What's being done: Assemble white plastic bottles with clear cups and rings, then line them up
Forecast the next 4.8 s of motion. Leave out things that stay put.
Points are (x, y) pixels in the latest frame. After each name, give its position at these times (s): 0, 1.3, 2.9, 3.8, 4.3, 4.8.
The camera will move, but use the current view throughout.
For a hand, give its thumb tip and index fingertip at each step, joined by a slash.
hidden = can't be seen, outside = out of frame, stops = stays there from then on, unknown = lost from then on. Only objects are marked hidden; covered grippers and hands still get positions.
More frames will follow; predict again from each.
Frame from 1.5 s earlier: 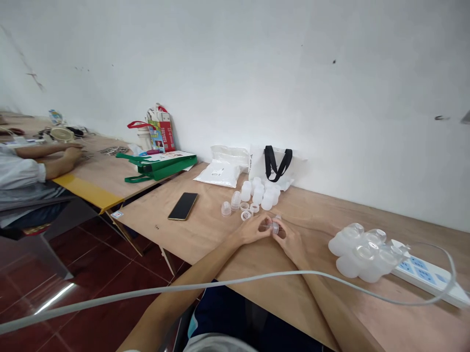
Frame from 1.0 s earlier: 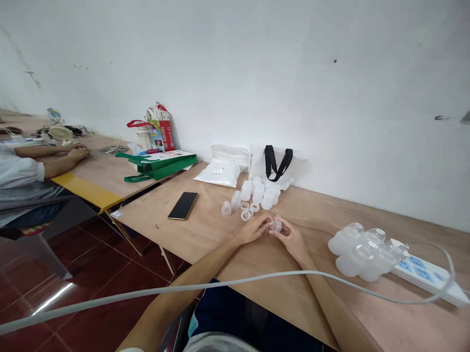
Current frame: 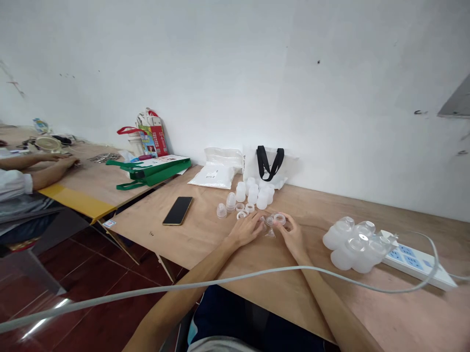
white plastic bottle: (348, 254) (348, 250) (273, 221) (288, 217) (287, 218) (279, 228)
clear dome cap: hidden hidden (265, 211) (220, 178) (221, 204) (222, 207)
translucent screw ring: (280, 219) (270, 220) (270, 220) (270, 220) (270, 220) hidden
left hand: (264, 224)/(266, 217) (247, 214)/(244, 202) (272, 208)/(268, 215) (226, 172)/(225, 179) (228, 201)/(218, 199) (281, 224)/(279, 221)
right hand: (275, 220)/(277, 215) (336, 243)/(355, 227) (277, 224)/(276, 218) (285, 222)/(289, 218) (281, 221)/(285, 221) (269, 232)/(269, 224)

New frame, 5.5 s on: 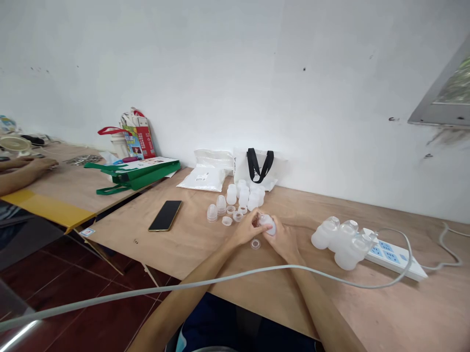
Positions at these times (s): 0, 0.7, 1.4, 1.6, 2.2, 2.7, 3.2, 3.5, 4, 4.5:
white plastic bottle: (269, 226) (268, 226) (268, 227) (267, 225) (283, 211) (270, 203) stops
translucent screw ring: (264, 220) (263, 220) (262, 222) (261, 219) (243, 204) (250, 207) (266, 222) (270, 221) stops
left hand: (271, 226)/(266, 220) (267, 223)/(266, 218) (265, 220)/(257, 224) (267, 221)/(263, 217) (250, 203)/(247, 203) (255, 207)/(254, 204) (263, 222)/(267, 222) (258, 212)/(258, 213) (259, 228)/(258, 226) (252, 224)/(249, 223)
right hand: (265, 228)/(267, 221) (264, 229)/(268, 222) (263, 229)/(268, 222) (264, 227)/(269, 221) (274, 213)/(282, 207) (273, 212)/(273, 206) (265, 229)/(267, 219) (269, 223)/(270, 217) (271, 225)/(278, 221) (270, 225)/(273, 219)

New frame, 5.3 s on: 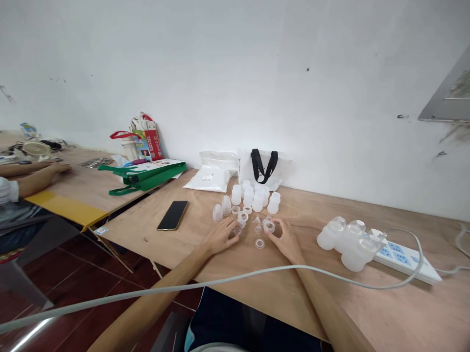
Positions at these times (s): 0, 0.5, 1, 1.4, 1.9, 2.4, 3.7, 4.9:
translucent screw ring: (269, 227) (270, 231) (276, 226) (283, 223) (285, 221) (276, 223) stops
translucent screw ring: (242, 220) (238, 222) (238, 222) (238, 222) (238, 222) (238, 222) (246, 225) (263, 227)
clear silicone nipple: (260, 243) (260, 243) (260, 243) (268, 237) hidden hidden hidden hidden
left hand: (239, 233)/(241, 230) (234, 232)/(235, 230) (259, 238)/(264, 230) (274, 240)/(271, 219) (277, 227)/(275, 223) (262, 251)/(260, 248) (242, 239)/(240, 237) (254, 216)/(253, 217)
right hand: (267, 230)/(270, 223) (268, 235)/(270, 228) (272, 230)/(273, 224) (278, 225)/(282, 220) (283, 223)/(287, 219) (274, 227)/(275, 221) (246, 227)/(244, 220) (323, 224)/(329, 208)

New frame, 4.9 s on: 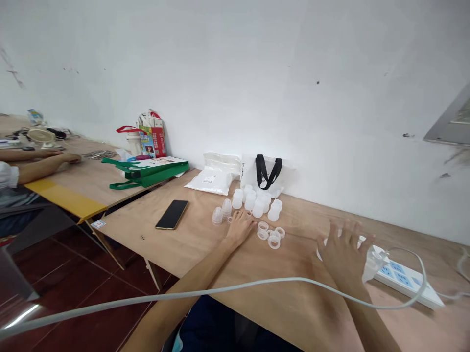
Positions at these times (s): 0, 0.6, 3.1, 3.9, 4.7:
white plastic bottle: (325, 249) (311, 235) (270, 245) (267, 243) (269, 247)
clear dome cap: hidden (309, 228) (222, 218) (216, 211) (216, 211)
left hand: (254, 222)/(253, 223) (254, 219)/(257, 215) (227, 220)/(224, 209) (244, 218)/(245, 215) (269, 232)/(260, 245)
right hand: (325, 236)/(332, 220) (302, 231)/(306, 223) (259, 247)/(263, 241) (255, 247)/(260, 239) (266, 249)/(269, 238)

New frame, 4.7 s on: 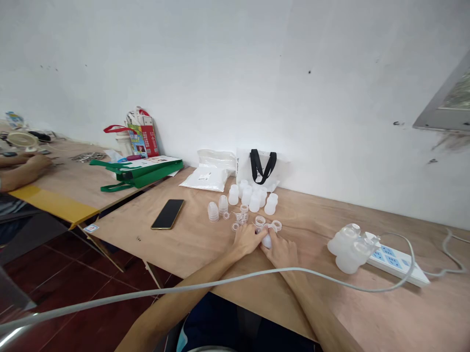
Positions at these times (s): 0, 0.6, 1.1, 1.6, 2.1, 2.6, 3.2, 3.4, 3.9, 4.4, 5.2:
white plastic bottle: (267, 241) (268, 238) (265, 242) (270, 233) (266, 238) (276, 231) (282, 203) (276, 201) (272, 200) stops
translucent screw ring: (258, 226) (256, 223) (257, 228) (265, 225) (261, 228) (250, 216) (261, 223) (262, 224) (259, 220) (262, 220) (269, 229)
left hand: (266, 227)/(257, 239) (259, 219)/(258, 223) (262, 226)/(257, 227) (267, 229)/(267, 230) (264, 225)/(259, 230) (257, 216)/(254, 215) (266, 227)/(259, 221) (268, 229)/(262, 221) (264, 224)/(258, 218) (265, 224)/(261, 216) (266, 227)/(265, 229)
right hand: (263, 243)/(266, 232) (271, 230)/(259, 236) (257, 244)/(256, 230) (263, 238)/(266, 229) (259, 240)/(262, 231) (267, 229)/(274, 223) (278, 208)/(281, 201) (278, 210)/(276, 206) (286, 213)/(283, 211) (276, 240)/(273, 234) (266, 235)/(268, 227)

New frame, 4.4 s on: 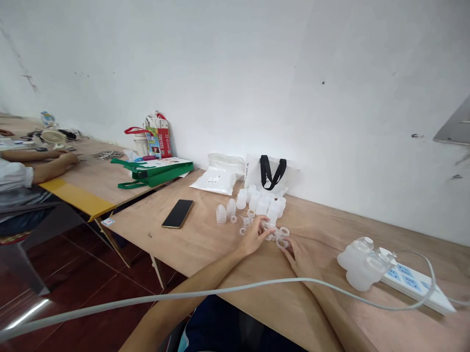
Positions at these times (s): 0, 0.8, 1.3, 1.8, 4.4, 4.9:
white plastic bottle: (365, 273) (365, 273) (365, 273) (365, 273) (269, 249) (269, 248)
translucent screw ring: (269, 226) (276, 236) (293, 233) (285, 231) hidden hidden
left hand: (273, 230)/(269, 222) (274, 233)/(273, 235) (260, 224)/(257, 221) (253, 228)/(253, 220) (267, 234)/(265, 238) (267, 237)/(263, 238)
right hand: (284, 248)/(280, 241) (273, 241)/(275, 233) (285, 235)/(294, 231) (287, 230)/(289, 222) (271, 251)/(270, 243) (271, 251)/(269, 240)

